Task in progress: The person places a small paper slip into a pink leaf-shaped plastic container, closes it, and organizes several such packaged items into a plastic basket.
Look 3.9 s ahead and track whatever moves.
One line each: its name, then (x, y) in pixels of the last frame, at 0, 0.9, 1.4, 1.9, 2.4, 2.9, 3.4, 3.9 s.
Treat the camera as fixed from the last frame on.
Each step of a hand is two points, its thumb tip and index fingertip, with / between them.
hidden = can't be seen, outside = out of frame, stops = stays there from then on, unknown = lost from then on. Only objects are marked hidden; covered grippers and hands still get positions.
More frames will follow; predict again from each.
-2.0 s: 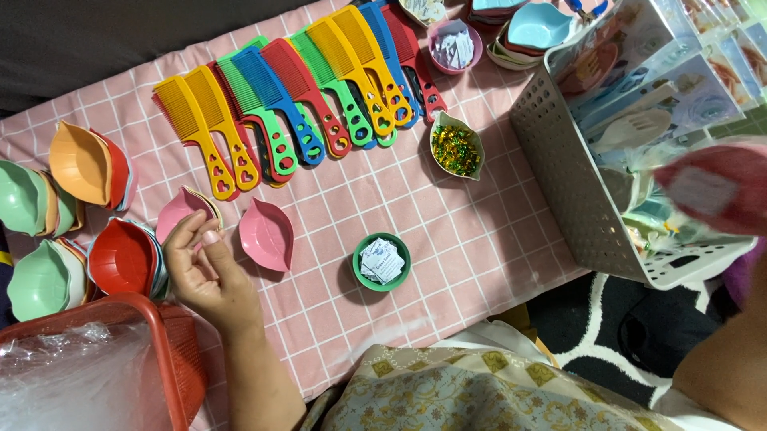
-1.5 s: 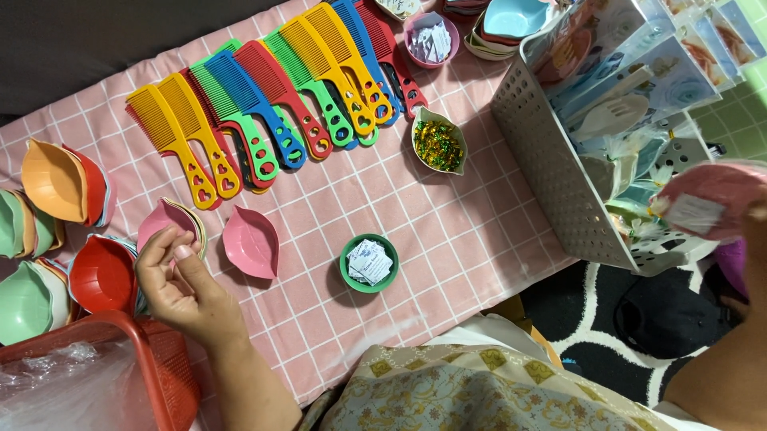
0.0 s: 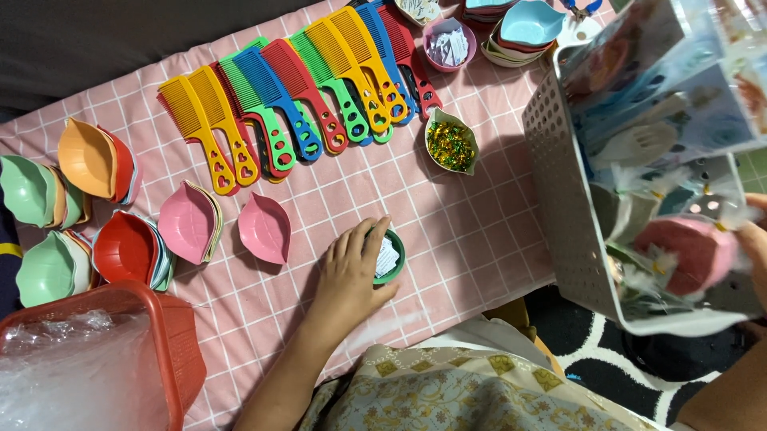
grey perforated plastic basket: (647, 198) (412, 249) (402, 253) stops
green round bowl of paper slips: (381, 256) (279, 316) (274, 320) stops
wrapped pink leaf dish with label: (686, 254) (686, 254) (477, 251) (586, 214) (580, 215) (546, 227) (484, 237) (469, 242)
left hand: (399, 281)/(386, 220) (310, 333)/(259, 286) (312, 340)/(242, 292) (458, 281)/(465, 274) (484, 282)/(490, 279) (464, 291)/(480, 297) (478, 281)/(488, 276) (453, 310)/(463, 314)
right hand: (734, 220)/(735, 200) (477, 213)/(458, 196) (472, 287)/(449, 233) (631, 235)/(646, 185) (617, 232)/(636, 189) (582, 258)/(585, 204) (518, 266)/(499, 220) (513, 263)/(496, 244)

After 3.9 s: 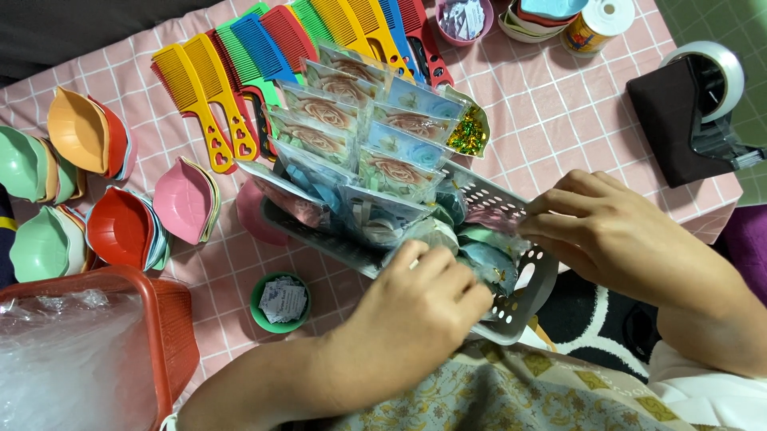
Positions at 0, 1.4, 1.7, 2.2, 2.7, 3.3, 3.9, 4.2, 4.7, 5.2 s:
wrapped grey leaf dish with label: (431, 233) (431, 233) (431, 233) (413, 245) (443, 229) (558, 182) (528, 195) (525, 192) (489, 220) (410, 221)
left hand: (464, 297)/(474, 302) (182, 310)/(189, 298) (181, 303)/(189, 293) (338, 301)/(328, 269) (379, 286)/(381, 289) (441, 228)/(442, 230) (446, 237)/(434, 234) (436, 244)/(425, 243) (424, 270)/(428, 270) (399, 264)/(403, 263)
right hand: (529, 250)/(512, 229) (429, 219)/(432, 203) (447, 238)/(454, 225) (427, 256)/(412, 230) (496, 214)/(485, 203) (664, 149)/(662, 132) (608, 154)/(623, 146) (605, 154)/(602, 143) (562, 196)/(548, 200) (428, 240)/(423, 225)

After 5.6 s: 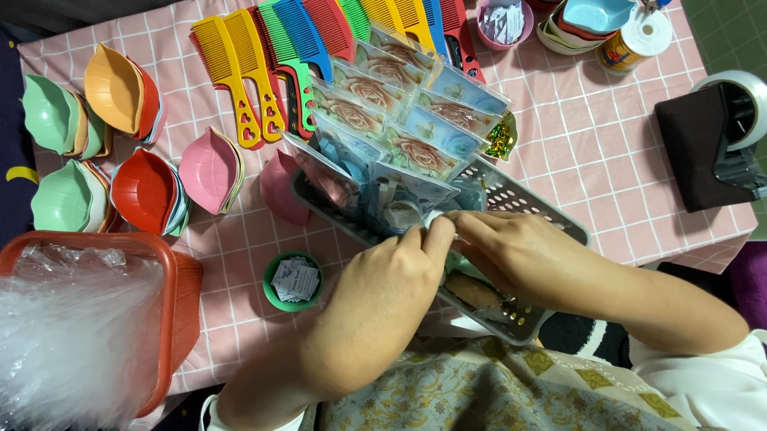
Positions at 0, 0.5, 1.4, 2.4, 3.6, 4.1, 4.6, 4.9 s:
clear plastic bag: hidden hidden hidden hidden hidden (101, 371) (224, 335) (275, 231)
left hand: (414, 258)/(439, 232) (446, 242)/(438, 255) (367, 259)/(347, 284) (387, 235)/(373, 242) (158, 357)/(99, 370) (77, 390)/(76, 390) (172, 376)/(165, 382) (245, 208)/(247, 202)
right hand: (457, 255)/(447, 233) (494, 200)/(494, 189) (480, 241)/(468, 228) (479, 243)/(472, 233) (478, 235)/(468, 222) stops

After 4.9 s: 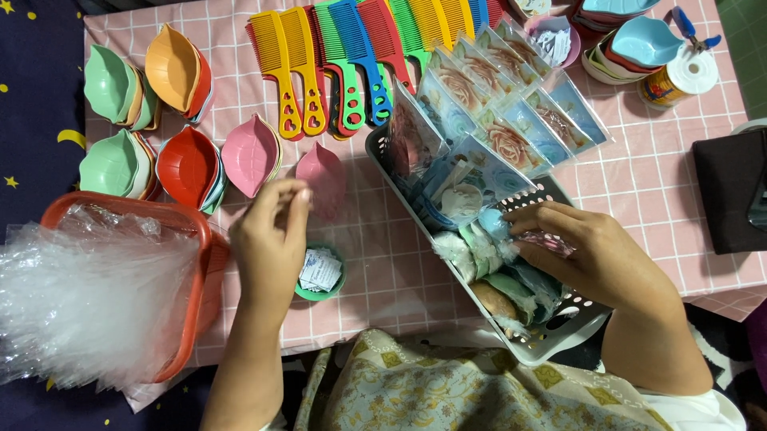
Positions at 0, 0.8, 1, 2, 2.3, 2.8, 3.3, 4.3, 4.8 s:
grey perforated plastic basket: (487, 235) (487, 235) (487, 235) (727, 201) (712, 181) (701, 177) (687, 180) stops
green round bowl of paper slips: (318, 272) (318, 272) (318, 272) (318, 272) (318, 272) (318, 272) hidden hidden (330, 209)
pink leaf-shaped dish: (321, 181) (335, 185) (332, 174) (335, 187) (342, 188) (350, 193) (400, 203) (453, 190) (451, 191)
clear plastic bag: (326, 221) (351, 224) (355, 213) (337, 203) (344, 203) (348, 208) (397, 216) (449, 227) (447, 227)
left hand: (301, 196)/(304, 190) (306, 182)/(317, 180) (302, 172)/(308, 170) (300, 181)/(305, 177) (304, 184)/(312, 179) (313, 187)/(321, 181) (368, 192)/(374, 188) (384, 263)/(359, 189) (348, 232)/(317, 174)
right hand: (520, 251)/(512, 237) (562, 247)/(556, 228) (594, 208)/(596, 192) (745, 206)/outside (754, 184)/(760, 195) (735, 176)/(735, 187) unknown

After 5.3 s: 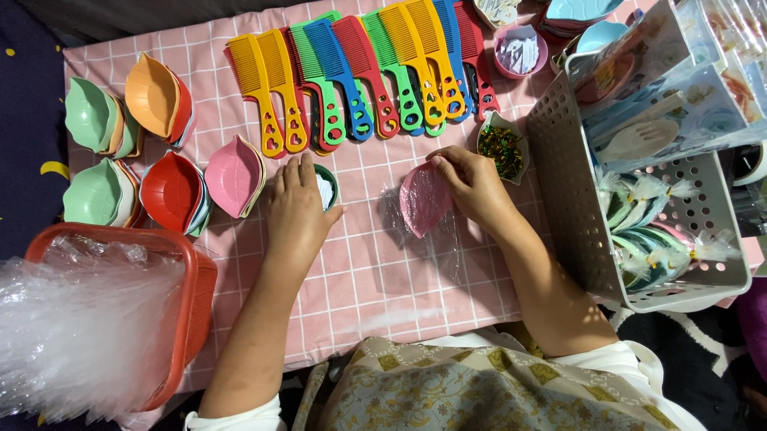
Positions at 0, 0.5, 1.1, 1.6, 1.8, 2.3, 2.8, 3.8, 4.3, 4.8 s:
green round bowl of paper slips: (318, 188) (310, 191) (310, 191) (310, 191) (310, 191) (310, 191) (310, 191) (310, 191) (310, 191) (394, 165)
pink leaf-shaped dish: (425, 199) (419, 197) (450, 145) (424, 172) (415, 188) (417, 192) (405, 214) (410, 222) (353, 243) (288, 174)
clear plastic bag: (423, 233) (419, 232) (419, 248) (408, 252) (400, 256) (409, 242) (403, 239) (411, 249) (353, 253) (301, 182)
left hand: (342, 210)/(306, 156) (388, 194)/(390, 180) (391, 204)/(405, 200) (388, 202)/(393, 199) (391, 199)/(390, 195) (413, 226)/(402, 208) (394, 192)/(405, 188) (406, 203)/(410, 202) (347, 234)/(351, 219) (260, 163)/(276, 161)
right hand: (434, 161)/(426, 162) (428, 159)/(419, 158) (480, 108)/(465, 97) (437, 127)/(425, 124) (421, 148)/(413, 148) (427, 156)/(421, 150) (416, 170)/(415, 171) (369, 171)/(368, 164) (346, 160)/(342, 159) (410, 150)/(405, 141)

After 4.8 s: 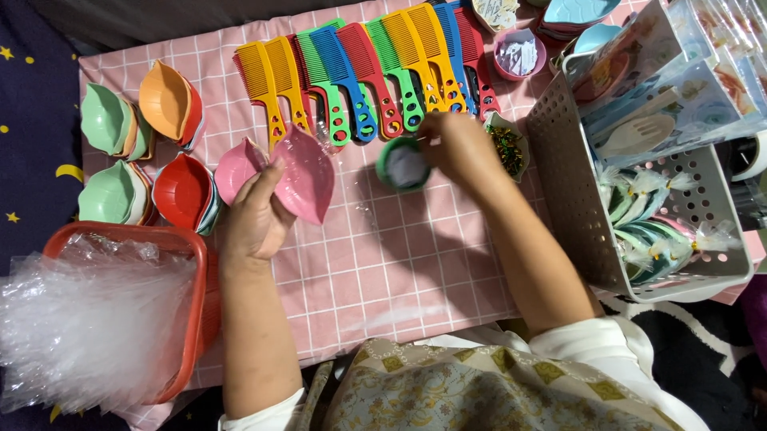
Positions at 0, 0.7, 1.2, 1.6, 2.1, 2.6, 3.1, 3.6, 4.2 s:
green round bowl of paper slips: (404, 165) (446, 160) stops
pink leaf-shaped dish: (302, 175) (356, 188) (356, 189) (357, 190) (359, 192) (359, 192) (360, 192) (370, 197) (400, 214)
clear plastic bag: (314, 182) (356, 212) (356, 212) (357, 214) (358, 215) (359, 215) (359, 215) (371, 219) (401, 231)
small white paper slip: hidden hidden hidden (450, 148) (449, 145) (453, 150) (448, 149) (465, 137) (437, 166)
left hand: (275, 163)/(290, 162) (334, 166)/(350, 170) (336, 169)/(351, 170) (338, 170)/(352, 171) (338, 172)/(352, 173) (339, 170)/(353, 173) (339, 171)/(353, 175) (350, 176)/(364, 180) (376, 188)/(399, 187)
right hand: (419, 152)/(413, 143) (450, 156)/(449, 147) (451, 153)/(446, 147) (461, 142)/(448, 132) (464, 135)/(454, 127) (472, 148)/(461, 141) (463, 153)/(459, 142) (467, 138)/(467, 123) (445, 155)/(434, 155)

